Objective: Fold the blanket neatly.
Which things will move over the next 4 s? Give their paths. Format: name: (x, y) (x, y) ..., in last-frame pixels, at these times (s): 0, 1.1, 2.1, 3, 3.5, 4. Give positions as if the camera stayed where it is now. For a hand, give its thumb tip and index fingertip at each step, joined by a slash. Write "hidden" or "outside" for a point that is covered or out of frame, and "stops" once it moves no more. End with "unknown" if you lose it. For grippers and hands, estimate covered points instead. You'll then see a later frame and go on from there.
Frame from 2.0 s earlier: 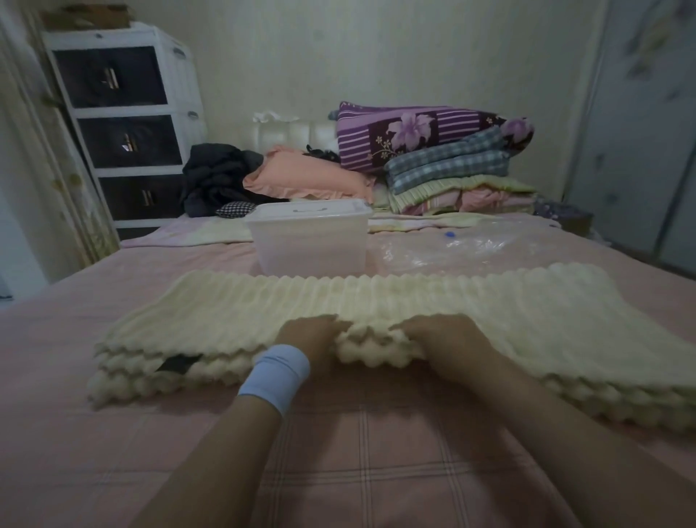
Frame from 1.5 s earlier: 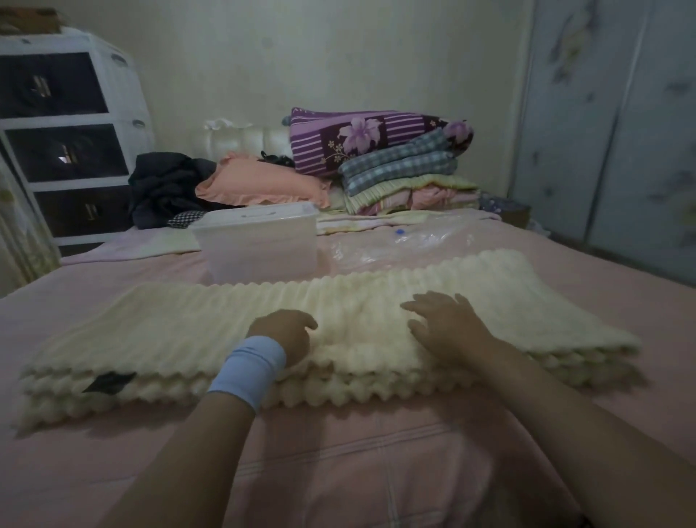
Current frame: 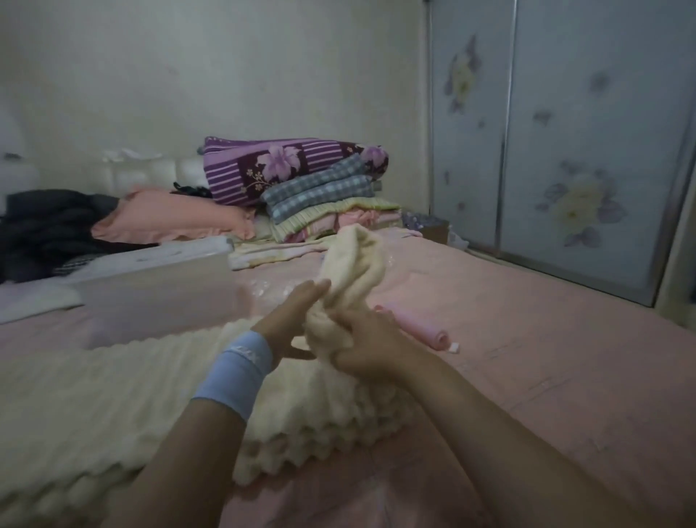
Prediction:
cream ribbed blanket: (250, 386) (208, 391) (189, 399) (183, 402) (111, 410) (77, 428)
left hand: (330, 279)/(329, 283) (280, 304)/(279, 295) (294, 371)/(291, 349) (282, 384)/(273, 347) (147, 371)/(152, 335) (114, 398)/(118, 376)
right hand: (328, 350)/(319, 314) (312, 311)/(309, 298) (308, 351)/(307, 340) (338, 331)/(342, 351) (188, 344)/(185, 326) (111, 438)/(139, 368)

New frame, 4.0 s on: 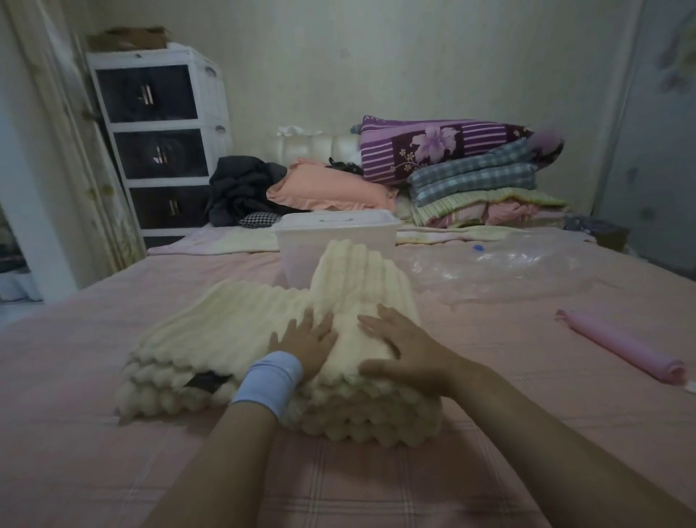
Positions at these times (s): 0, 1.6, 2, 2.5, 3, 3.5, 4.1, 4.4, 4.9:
cream ribbed blanket: (310, 348) (342, 359) (347, 370) (352, 375) (344, 370) (344, 371) (343, 363) (305, 360) (247, 347)
left hand: (331, 332)/(327, 315) (391, 336)/(387, 315) (397, 280)/(399, 268) unknown
right hand: (356, 366)/(358, 312) (401, 339)/(400, 313) (418, 293)/(418, 294) (394, 318)/(401, 307) (406, 326)/(410, 317) (414, 361)/(418, 330) (476, 327)/(469, 339) (376, 298)/(371, 273) (246, 323)/(254, 301)

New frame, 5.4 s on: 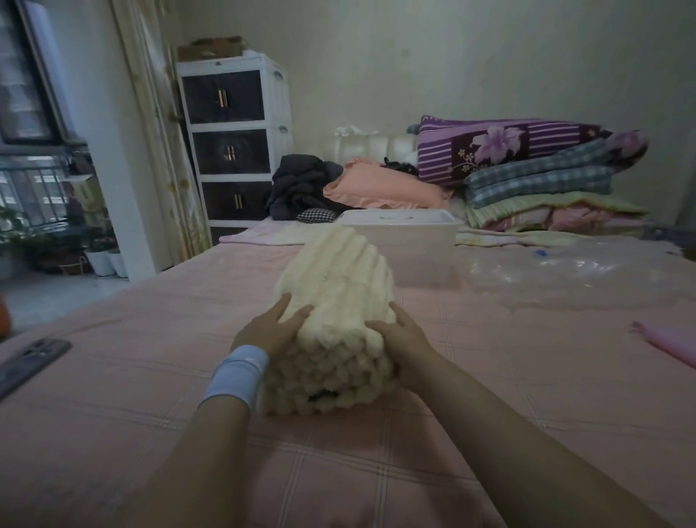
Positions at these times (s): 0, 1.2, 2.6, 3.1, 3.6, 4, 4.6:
cream ribbed blanket: (332, 321) (488, 357) (473, 374) (472, 362) (560, 373) (578, 385) (534, 352)
left hand: (314, 303)/(293, 290) (486, 301)/(474, 275) (474, 310)/(455, 295) (466, 322)/(438, 302) (583, 321)/(526, 300) (600, 329)/(547, 308) (516, 234)/(512, 233)
right hand: (359, 319)/(378, 299) (504, 322)/(512, 336) (474, 308)/(481, 286) (512, 325)/(536, 302) (635, 331)/(643, 318) (649, 328)/(649, 279) (559, 232)/(548, 230)

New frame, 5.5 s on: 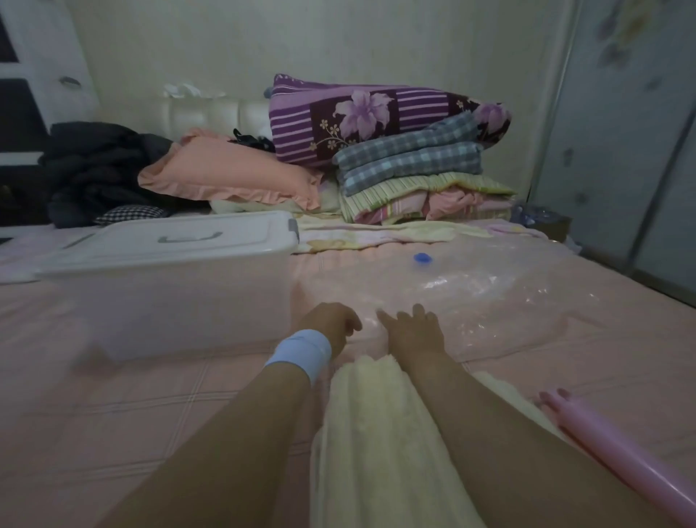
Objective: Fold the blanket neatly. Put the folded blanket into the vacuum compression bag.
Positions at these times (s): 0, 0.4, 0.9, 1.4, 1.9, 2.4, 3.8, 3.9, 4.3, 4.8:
clear vacuum bag with blue valve: (457, 299) (487, 303) (516, 413) outside outside outside hidden hidden hidden outside
left hand: (336, 325)/(357, 324) (353, 297)/(351, 235) (210, 440)/(225, 373) outside unknown
right hand: (390, 340)/(383, 312) (397, 253)/(380, 236) (281, 391)/(244, 327) outside outside outside unknown

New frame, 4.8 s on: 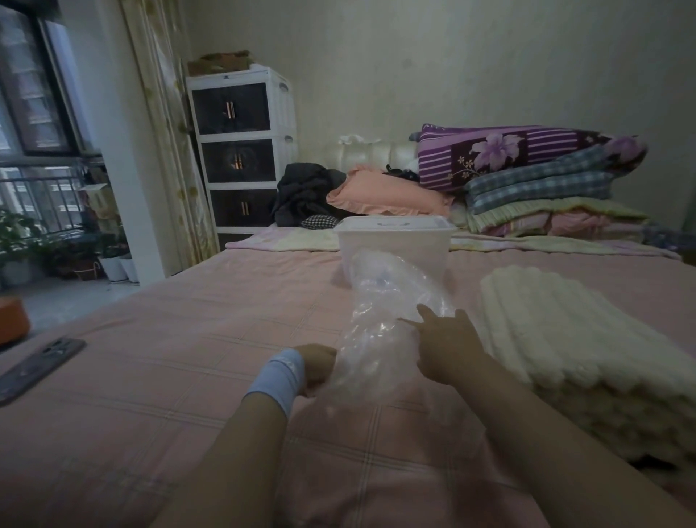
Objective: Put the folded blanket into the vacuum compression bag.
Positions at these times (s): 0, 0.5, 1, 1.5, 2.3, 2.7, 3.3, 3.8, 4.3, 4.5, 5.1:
clear vacuum bag with blue valve: (386, 332) (341, 280) (334, 307) (282, 351) (284, 389) (254, 394) (263, 389) (243, 352) (244, 369) (251, 351) (259, 319)
left hand: (341, 377)/(342, 381) (276, 300)/(270, 274) (355, 372)/(347, 295) (310, 297)/(319, 279) (308, 336)/(287, 284) (334, 347)/(325, 359) (310, 332)/(299, 311) (301, 306)/(279, 277) (326, 387)/(299, 367) (305, 368)/(284, 325) (345, 398)/(324, 340)
right hand: (422, 349)/(396, 310) (371, 373)/(341, 306) (382, 325)/(462, 292) (328, 413)/(314, 413) (378, 342)/(383, 341) (352, 341)/(330, 299) (332, 266)/(378, 300) (325, 231)/(347, 204) (356, 397)/(371, 338) (360, 367)/(371, 323) (370, 375)/(382, 336)

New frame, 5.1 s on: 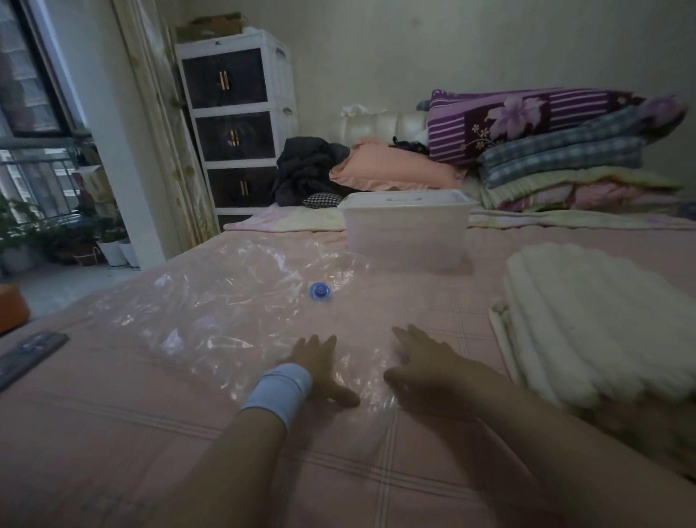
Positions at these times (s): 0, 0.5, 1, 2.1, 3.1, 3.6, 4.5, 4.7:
cream ribbed blanket: (604, 337) (604, 337) outside (588, 310) (380, 289) (396, 284) (649, 320) (639, 320)
clear vacuum bag with blue valve: (250, 316) (334, 334) stops
left hand: (356, 400)/(331, 332) (473, 302)/(462, 292) (677, 416)/(659, 328) (520, 263)/(469, 263) (407, 335)/(370, 266) (390, 326)/(388, 302) (454, 289)/(464, 260) (426, 323)/(424, 303)
right hand: (384, 373)/(397, 327) (514, 291)/(510, 276) (695, 402)/outside (562, 285)/(561, 252) (429, 335)/(400, 275) (417, 308)/(407, 294) (501, 333)/(505, 264) (492, 341)/(496, 272)

